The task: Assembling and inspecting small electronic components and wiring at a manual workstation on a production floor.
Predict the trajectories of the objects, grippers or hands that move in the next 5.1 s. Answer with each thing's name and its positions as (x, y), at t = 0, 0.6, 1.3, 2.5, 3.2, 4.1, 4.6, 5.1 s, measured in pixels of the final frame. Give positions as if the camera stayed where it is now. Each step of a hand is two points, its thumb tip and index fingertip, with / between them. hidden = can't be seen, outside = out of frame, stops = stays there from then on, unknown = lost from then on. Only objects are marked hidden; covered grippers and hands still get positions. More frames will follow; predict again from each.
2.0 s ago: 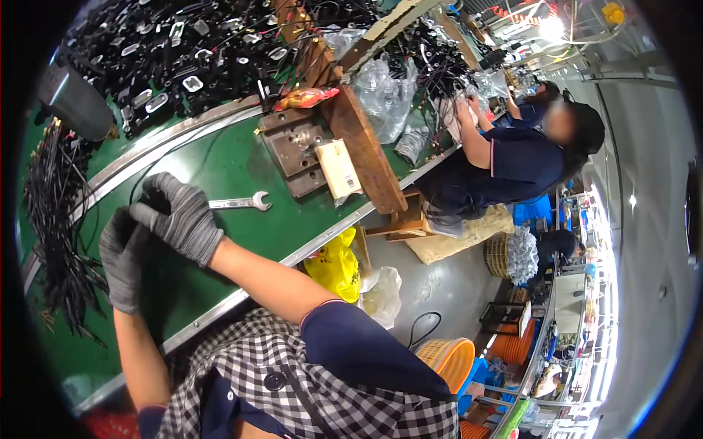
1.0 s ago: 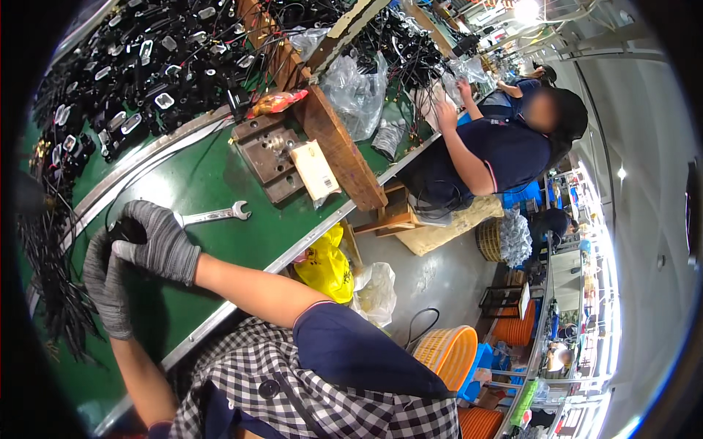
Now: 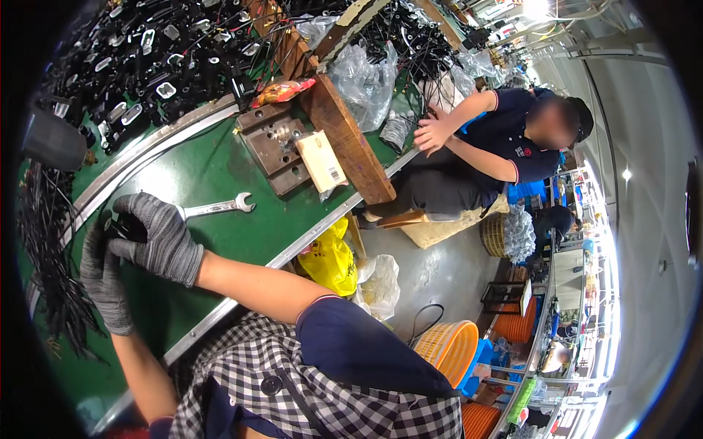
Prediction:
black brake lever housing: (129, 227) (132, 235) (132, 218) (130, 212) (136, 240) (140, 246) (139, 243) (144, 224)
black sensor cable: (148, 157) (122, 147) (142, 272) (76, 211) (122, 176) (115, 165) (85, 225) (81, 228)
left hand: (107, 243)/(102, 223) (110, 246)/(114, 231) (108, 246)/(103, 227) (116, 232)/(119, 227) (111, 240)/(111, 233) (125, 250)/(127, 248) (124, 241)/(129, 241) (133, 232)/(136, 232)
right hand: (119, 247)/(122, 205) (120, 230)/(123, 213) (119, 231)/(127, 201) (121, 221)/(131, 197) (120, 223)/(125, 207) (122, 224)/(128, 208) (123, 217)/(126, 215) (130, 215)/(135, 204)

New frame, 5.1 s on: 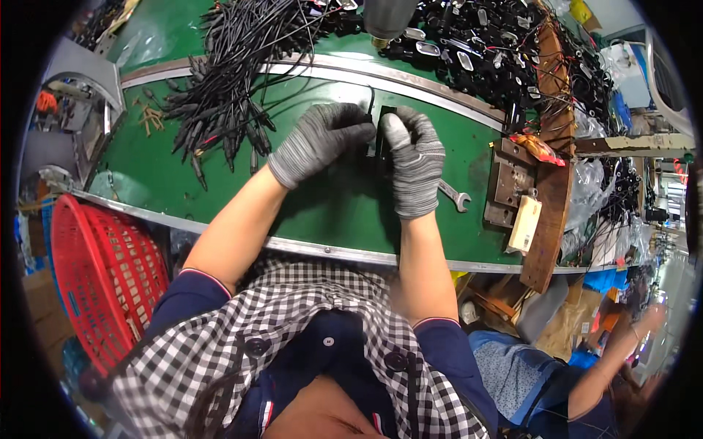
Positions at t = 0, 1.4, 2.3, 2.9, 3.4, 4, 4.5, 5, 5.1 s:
black brake lever housing: (384, 137) (389, 131) (385, 131) (373, 146) (362, 143) (381, 129) (379, 129) (374, 123) (371, 124)
black sensor cable: (319, 77) (403, 78) (321, 89) (379, 85) (410, 80) (404, 62) (406, 69) (338, 54) (327, 63)
left hand: (371, 132)/(369, 135) (370, 137)/(367, 141) (366, 135)/(364, 139) (357, 133)/(353, 140) (353, 128)/(354, 133) (352, 127)/(352, 130) (354, 128)/(350, 129) (346, 120)/(345, 121) (344, 121)/(339, 120)
right hand: (383, 120)/(387, 115) (380, 123)/(396, 111) (377, 125)/(394, 111) (379, 120)/(384, 110) (373, 120)/(372, 109) (372, 119)/(388, 104) (368, 119)/(383, 107) stops

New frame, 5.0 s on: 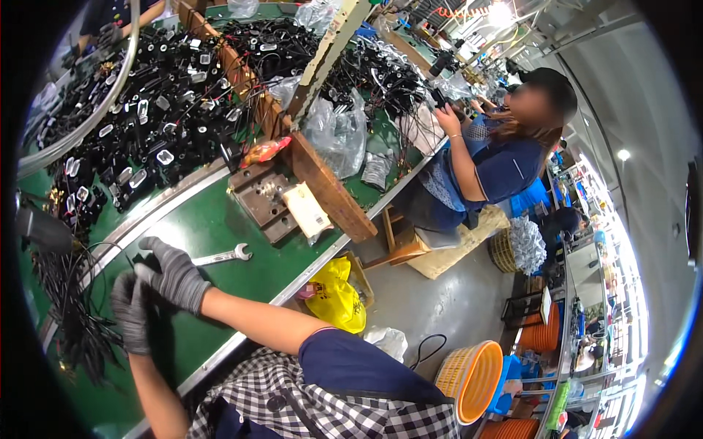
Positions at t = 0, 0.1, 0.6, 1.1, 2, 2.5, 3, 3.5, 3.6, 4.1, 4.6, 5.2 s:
black brake lever housing: (152, 267) (150, 270) (151, 270) (152, 290) (156, 281) (301, 32) hidden hidden hidden hidden hidden hidden
black brake lever housing: hidden hidden hidden hidden hidden hidden hidden hidden hidden hidden (148, 194) (147, 237)
black sensor cable: hidden hidden hidden hidden hidden hidden hidden (88, 323) (87, 312) (92, 280) (136, 285) (152, 309)
left hand: (139, 281)/(141, 280) (140, 282)/(139, 283) (138, 283)/(139, 290) (139, 287)/(139, 292) (138, 288)/(145, 296) (157, 289)/(158, 291) (156, 293)/(152, 291) (101, 347)/(98, 341) (98, 343)/(94, 335) (143, 213)/(142, 185) (143, 207)/(138, 180) (159, 253)/(146, 207)
right hand: (141, 265)/(147, 248) (142, 269)/(147, 249) (140, 270)/(146, 251) (139, 272)/(142, 266) (148, 259)/(147, 265) (307, 17)/(307, 18) (147, 258)/(140, 247) (94, 323)/(93, 305) (96, 318)/(95, 302) (124, 322)/(114, 309) (194, 278)/(202, 297) (170, 283)/(178, 275)

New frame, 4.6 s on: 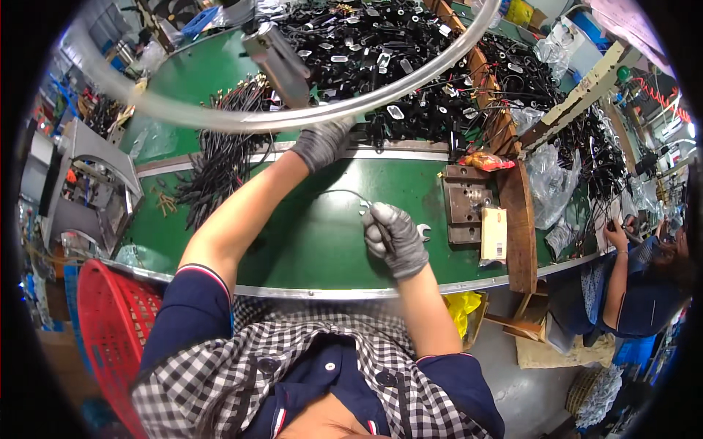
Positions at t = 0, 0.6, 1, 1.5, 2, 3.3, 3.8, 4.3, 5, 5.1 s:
black brake lever housing: (360, 132) (344, 164) (355, 200) (384, 200) (371, 228) (355, 202) (349, 207) (354, 202) (351, 202) (347, 196)
black sensor cable: (324, 192) (324, 220) (324, 220) (304, 170) (258, 163) (286, 143) (293, 144) stops
left hand: (349, 139)/(356, 115) (348, 183)/(357, 141) (339, 198)/(336, 169) (344, 241)/(326, 239) (336, 213)/(338, 202) (333, 204)/(340, 206) (331, 195)/(329, 202) (336, 199)/(336, 206) (336, 207)/(337, 213) (340, 205)/(337, 207)
right hand: (369, 223)/(362, 241) (342, 212)/(351, 211) (367, 176)/(352, 180) (386, 174)/(365, 172) (369, 180)/(335, 176) (352, 187)/(348, 185) (357, 184)/(353, 181) (352, 189)/(357, 176) (360, 186)/(355, 178) (360, 182)/(359, 172)

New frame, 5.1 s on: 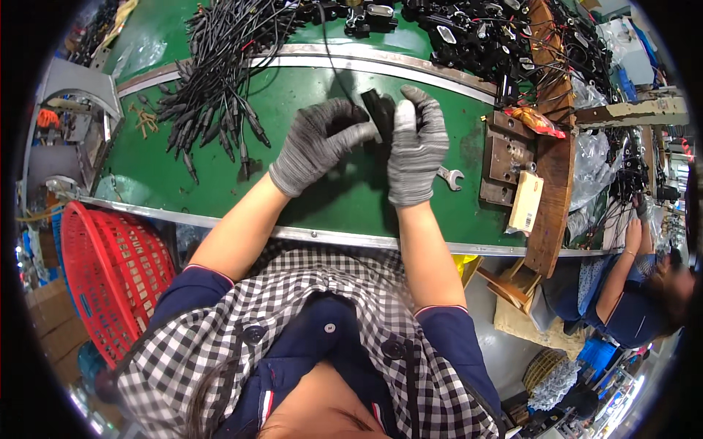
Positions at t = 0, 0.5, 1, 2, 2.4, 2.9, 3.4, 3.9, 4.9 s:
black brake lever housing: (379, 119) (382, 134) (381, 129) (385, 135) (381, 131) (373, 130) (366, 114) (364, 119) (373, 133)
black sensor cable: (326, 38) (314, 57) (317, 34) (344, 41) (347, 39) (342, 30) (325, 31) (306, 43) (314, 43)
left hand: (370, 130)/(363, 130) (362, 128)/(360, 134) (369, 130)/(365, 130) (371, 142)/(367, 139) (359, 133)/(348, 137) (359, 124)/(355, 131) (355, 121)/(352, 127) (349, 122)/(344, 126) (355, 129)/(347, 132)
right hand: (401, 105)/(399, 93) (398, 110)/(395, 100) (401, 111)/(400, 100) (395, 112)/(391, 100) (402, 109)/(396, 99) (389, 111)/(383, 102) (390, 108)/(393, 96) (383, 110)/(384, 100) (392, 107)/(390, 95)

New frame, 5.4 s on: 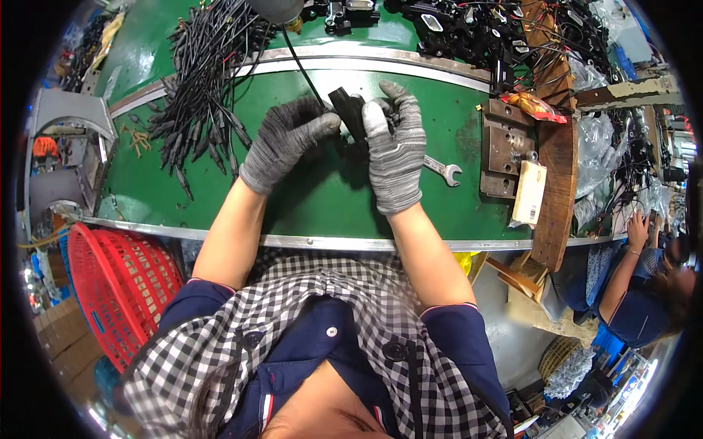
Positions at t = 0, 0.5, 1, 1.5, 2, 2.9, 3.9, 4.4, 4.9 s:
black brake lever housing: (350, 119) (347, 127) (336, 131) (330, 118) (331, 121) (356, 134) (353, 123) (356, 127) (362, 127)
black sensor cable: (290, 46) (278, 56) (270, 65) (275, 52) (263, 57) (266, 58) (320, 61) (301, 34) (310, 72)
left hand: (337, 127)/(332, 130) (337, 132)/(332, 129) (320, 136)/(315, 133) (318, 125)/(315, 125) (315, 127)/(311, 125) (335, 136)/(330, 134) (337, 135)/(329, 132) (335, 135)/(325, 130) (334, 141)/(335, 126)
right hand: (371, 109)/(379, 91) (373, 107)/(383, 86) (362, 109)/(362, 95) (352, 111)/(352, 100) (361, 109)/(358, 99) (368, 114)/(359, 108) (377, 110)/(375, 96) (377, 112)/(373, 97) (377, 111)/(371, 100)

